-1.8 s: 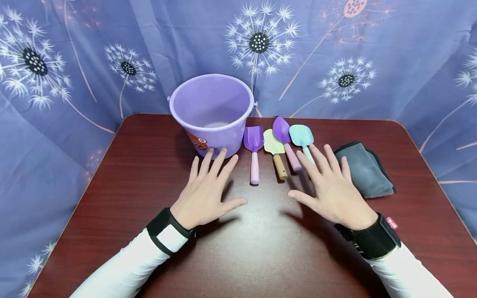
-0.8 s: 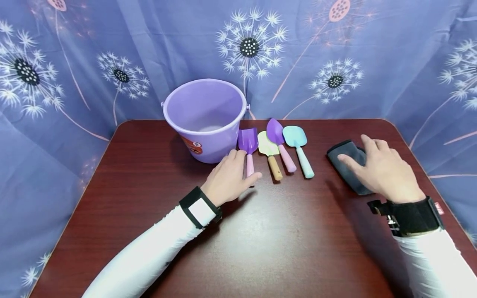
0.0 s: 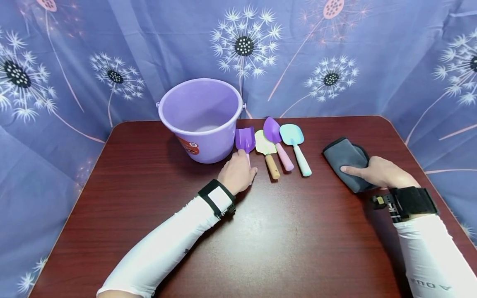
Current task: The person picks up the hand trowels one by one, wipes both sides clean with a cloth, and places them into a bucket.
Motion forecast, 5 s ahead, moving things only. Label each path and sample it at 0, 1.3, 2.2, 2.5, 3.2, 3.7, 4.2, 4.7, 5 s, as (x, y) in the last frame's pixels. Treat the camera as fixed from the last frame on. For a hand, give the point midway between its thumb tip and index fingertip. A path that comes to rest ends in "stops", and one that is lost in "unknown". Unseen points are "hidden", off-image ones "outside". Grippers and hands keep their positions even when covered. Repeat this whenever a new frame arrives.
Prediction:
purple square-bladed trowel with pink handle: (247, 153) (244, 155) (242, 152) (243, 151) (231, 152) (227, 150) (230, 158) (234, 159) (234, 158)
folded gray and pink cloth: (350, 164) (348, 161) (344, 152) (340, 150) (310, 145) (259, 152) (241, 156) (259, 146) (267, 138)
left hand: (252, 162) (245, 163) (244, 165) (243, 166) (229, 166) (223, 166) (226, 170) stops
right hand: (358, 175) (360, 157) (353, 151) (349, 148) (325, 144) (298, 148) (282, 147) (291, 142) (301, 136)

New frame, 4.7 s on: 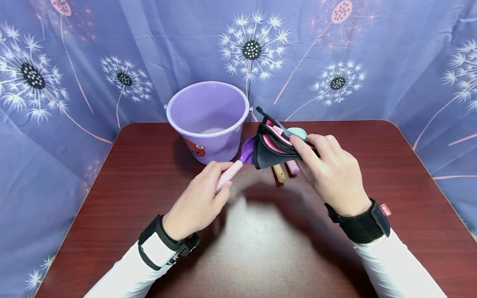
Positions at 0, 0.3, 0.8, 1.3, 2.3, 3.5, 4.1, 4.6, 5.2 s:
purple square-bladed trowel with pink handle: (241, 161) (242, 160) (242, 159) (241, 160) (241, 159) (240, 156) (240, 156) (240, 159) (241, 174)
folded gray and pink cloth: (277, 147) (284, 139) (281, 140) (266, 151) (276, 155) (270, 153) (265, 162) (266, 165) (266, 169)
right hand: (298, 145) (308, 139) (304, 145) (289, 156) (295, 153) (291, 158) (281, 166) stops

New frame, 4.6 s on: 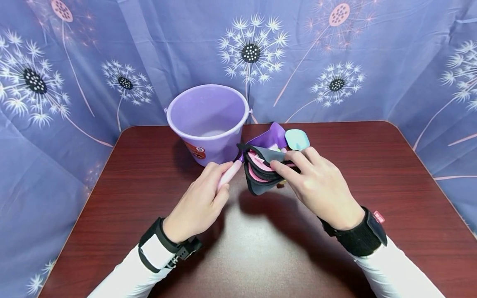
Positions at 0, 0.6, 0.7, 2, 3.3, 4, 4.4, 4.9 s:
purple square-bladed trowel with pink handle: (240, 161) (241, 176) (243, 177) (243, 164) (242, 166) (244, 165) (243, 163) (241, 161)
folded gray and pink cloth: (265, 167) (266, 171) (268, 169) (278, 150) (265, 170) (276, 162) (283, 157) (285, 154)
left hand: (234, 175) (236, 186) (236, 188) (234, 179) stops
right hand: (281, 166) (283, 164) (285, 162) (297, 156) (282, 166) (293, 159) (301, 154) (301, 155)

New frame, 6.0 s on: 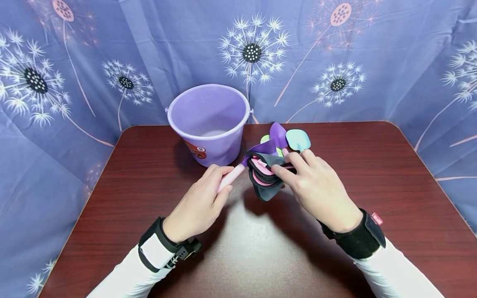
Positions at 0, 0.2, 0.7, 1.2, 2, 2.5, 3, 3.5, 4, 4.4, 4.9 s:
purple square-bladed trowel with pink handle: (244, 165) (244, 166) (245, 172) (246, 170) (243, 167) (243, 169) (247, 171) (250, 177) (252, 175) (252, 172) (251, 170)
folded gray and pink cloth: (268, 173) (267, 175) (268, 173) (279, 163) (302, 146) (299, 149) (276, 171) (274, 172) (290, 157) (293, 152) (282, 160)
left hand: (236, 179) (237, 180) (237, 185) (236, 184) (232, 180) (231, 178) (234, 183) (238, 189) (239, 187) (238, 183) (235, 180)
right hand: (284, 171) (282, 172) (287, 165) (294, 160) (324, 144) (321, 147) (294, 162) (291, 163) (309, 152) (314, 151) (302, 160)

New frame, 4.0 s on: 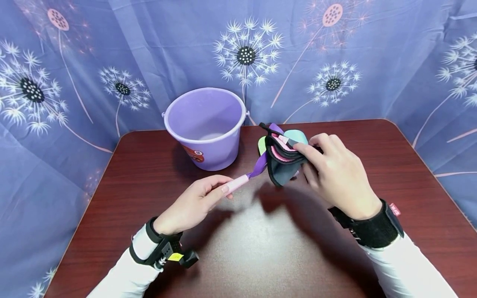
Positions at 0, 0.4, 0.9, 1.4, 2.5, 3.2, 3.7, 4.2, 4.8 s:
purple square-bladed trowel with pink handle: (249, 176) (248, 173) (247, 172) (247, 173) (244, 173) (242, 170) (242, 168) (241, 167) (237, 163)
folded gray and pink cloth: (285, 157) (289, 153) (278, 161) (269, 170) (277, 166) (288, 153) (280, 158) (266, 171) (265, 173)
left hand: (236, 189) (235, 185) (232, 182) (232, 186) (230, 185) (228, 183) (229, 181) (228, 181) (223, 180)
right hand: (304, 152) (310, 151) (297, 160) (286, 167) (296, 159) (308, 147) (300, 155) (283, 165) (283, 164)

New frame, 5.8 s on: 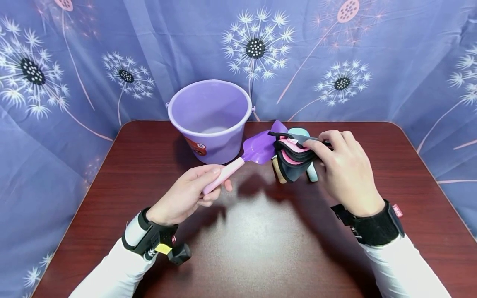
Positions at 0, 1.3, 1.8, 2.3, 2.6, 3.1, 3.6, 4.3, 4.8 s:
purple square-bladed trowel with pink handle: (244, 159) (248, 163) (250, 168) stops
folded gray and pink cloth: (295, 156) (278, 168) (273, 175) (276, 173) (281, 167) (292, 157) (294, 156) (281, 166) (275, 171)
left hand: (228, 177) (235, 177) (238, 181) (240, 183) (240, 184) (239, 184) stops
right hand: (316, 148) (294, 164) (291, 168) (293, 165) (299, 160) (311, 153) (313, 152) (295, 161) (291, 164)

